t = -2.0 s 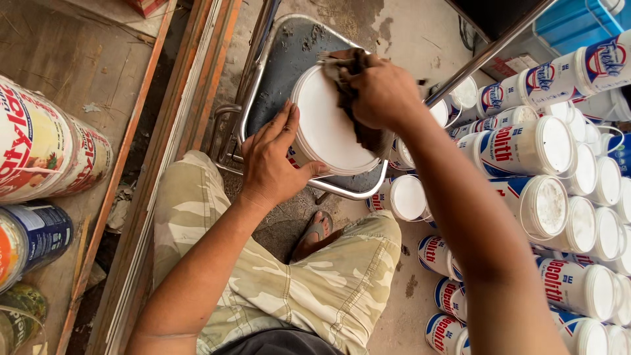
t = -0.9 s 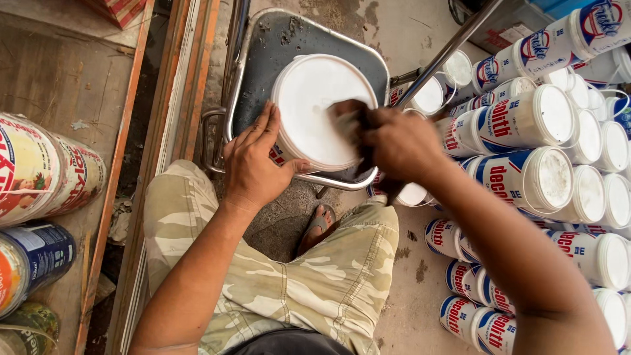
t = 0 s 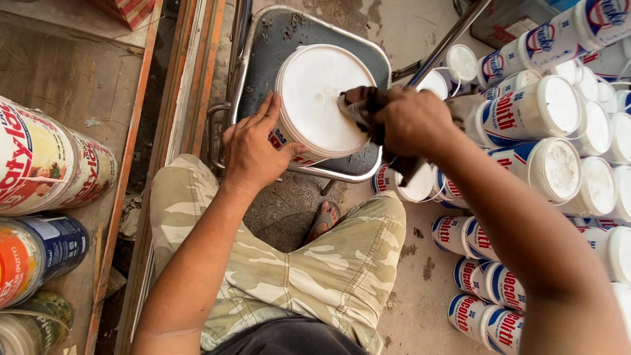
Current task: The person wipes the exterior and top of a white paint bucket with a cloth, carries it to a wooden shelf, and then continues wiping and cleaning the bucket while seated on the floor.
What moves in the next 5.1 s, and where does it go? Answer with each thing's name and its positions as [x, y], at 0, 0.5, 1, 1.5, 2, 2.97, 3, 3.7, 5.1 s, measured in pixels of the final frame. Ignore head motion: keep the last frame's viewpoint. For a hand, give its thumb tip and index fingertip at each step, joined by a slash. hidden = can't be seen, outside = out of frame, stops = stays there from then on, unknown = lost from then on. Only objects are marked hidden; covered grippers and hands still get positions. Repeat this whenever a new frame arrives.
dark brown cloth: [375, 120] [403, 139] [321, 158] [306, 164] [296, 162] [345, 153] [340, 157] [318, 172] [345, 193]
left hand: [303, 152]/[277, 100] [297, 94]/[268, 64] [304, 109]/[277, 67] [283, 87]/[271, 61] [282, 89]/[273, 62] [282, 86]/[271, 60] [282, 86]/[271, 60] [278, 88]/[271, 63] [290, 83]/[279, 57]
right hand: [389, 131]/[381, 132] [420, 148]/[423, 107] [305, 186]/[306, 167] [290, 172]/[284, 162] [277, 172]/[266, 151] [314, 181]/[323, 164] [308, 183]/[323, 165] [341, 172]/[343, 162] [359, 184]/[360, 167]

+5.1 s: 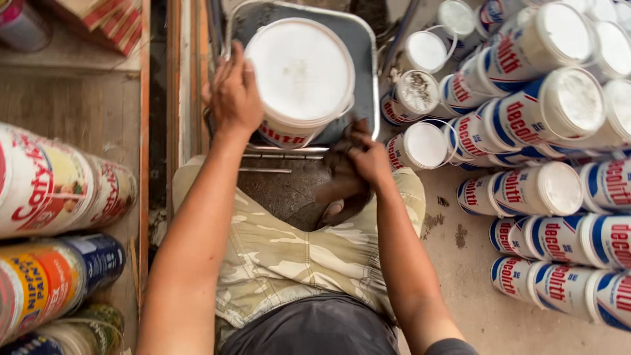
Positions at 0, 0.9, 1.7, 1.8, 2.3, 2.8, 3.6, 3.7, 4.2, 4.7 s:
white Decolith paint bucket: [299, 81] [307, 96] [307, 69] [327, 59] outside outside hidden hidden hidden hidden
dark brown cloth: [345, 170] [359, 89] [359, 89] [359, 89] [359, 89] hidden hidden hidden hidden hidden
left hand: [252, 66]/[240, 47] [360, 31]/[353, 28] [291, 50]/[284, 50] [312, 51]/[300, 53] outside outside unknown
right hand: [351, 154]/[351, 139] [342, 69]/[341, 63] [315, 65]/[319, 75] [340, 67]/[343, 77] outside outside unknown

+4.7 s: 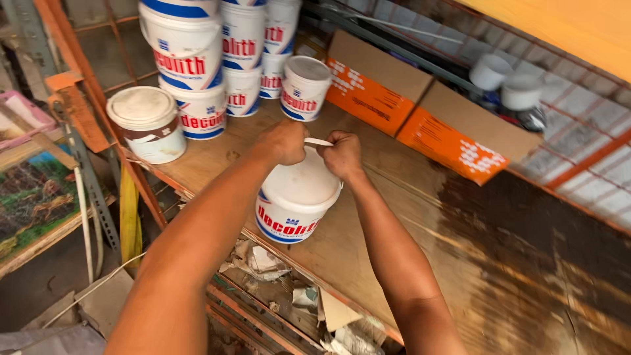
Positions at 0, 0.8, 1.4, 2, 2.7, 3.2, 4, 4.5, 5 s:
white Decolith paint bucket: [296, 195] [275, 163] [277, 164] [282, 166] [282, 168] [282, 168] [284, 162] [317, 108] [319, 72]
left hand: [299, 154]/[303, 154] [267, 149]/[256, 157] [252, 151]/[253, 121] [252, 143]/[254, 124] [256, 168]/[277, 149] [249, 174]/[270, 155] [254, 152]/[269, 126] unknown
right hand: [318, 152]/[322, 152] [279, 166]/[285, 167] [270, 168]/[303, 156] [280, 158]/[310, 159] [277, 160]/[293, 143] [268, 180]/[283, 150] [273, 164]/[294, 140] [318, 97]/[336, 75] [322, 50]/[339, 39]

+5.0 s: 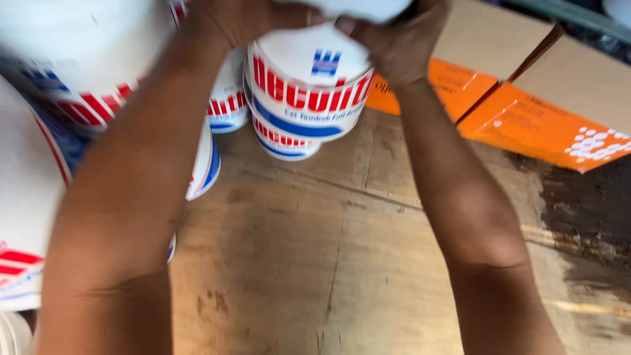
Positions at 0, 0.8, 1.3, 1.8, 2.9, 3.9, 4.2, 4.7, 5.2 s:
white Decolith paint bucket: [312, 69] [305, 16] [300, 12] [303, 7] [297, 25] stops
left hand: [308, 50]/outside [303, 17]/outside outside outside [367, 106]/[316, 19] outside outside outside/[358, 335] outside
right hand: [337, 50]/[377, 1] [318, 18]/outside [300, 10]/outside [299, 16]/outside [341, 111]/outside outside outside outside outside

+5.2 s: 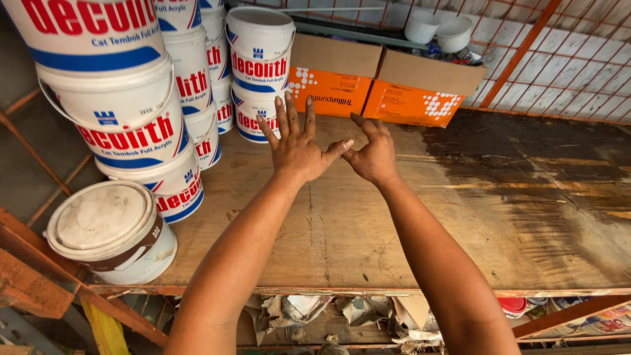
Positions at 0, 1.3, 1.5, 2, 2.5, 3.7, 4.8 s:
left hand: [350, 145]/[309, 106] outside outside outside outside outside unknown
right hand: [343, 149]/[352, 119] outside outside outside outside outside unknown

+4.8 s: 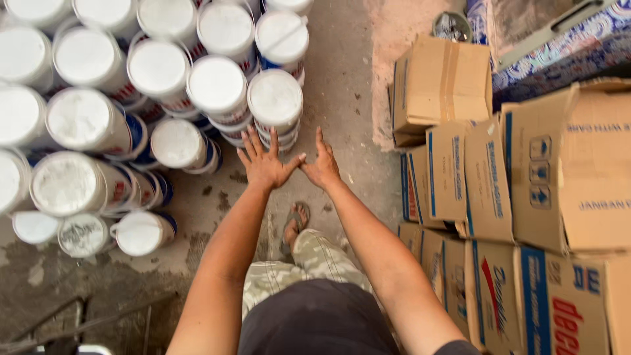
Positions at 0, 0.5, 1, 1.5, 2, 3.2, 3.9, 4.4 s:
white Decolith paint bucket: [275, 101] [275, 101] [277, 106] [279, 99] [279, 123] outside outside outside
left hand: [305, 160]/[274, 135] [295, 97]/[274, 81] [290, 74]/[276, 70] [281, 74]/[274, 70] [267, 117]/[261, 121] outside outside outside
right hand: [300, 166]/[319, 133] [288, 105]/[303, 87] [288, 91]/[309, 104] [291, 93]/[293, 101] [287, 119]/[293, 124] outside outside outside

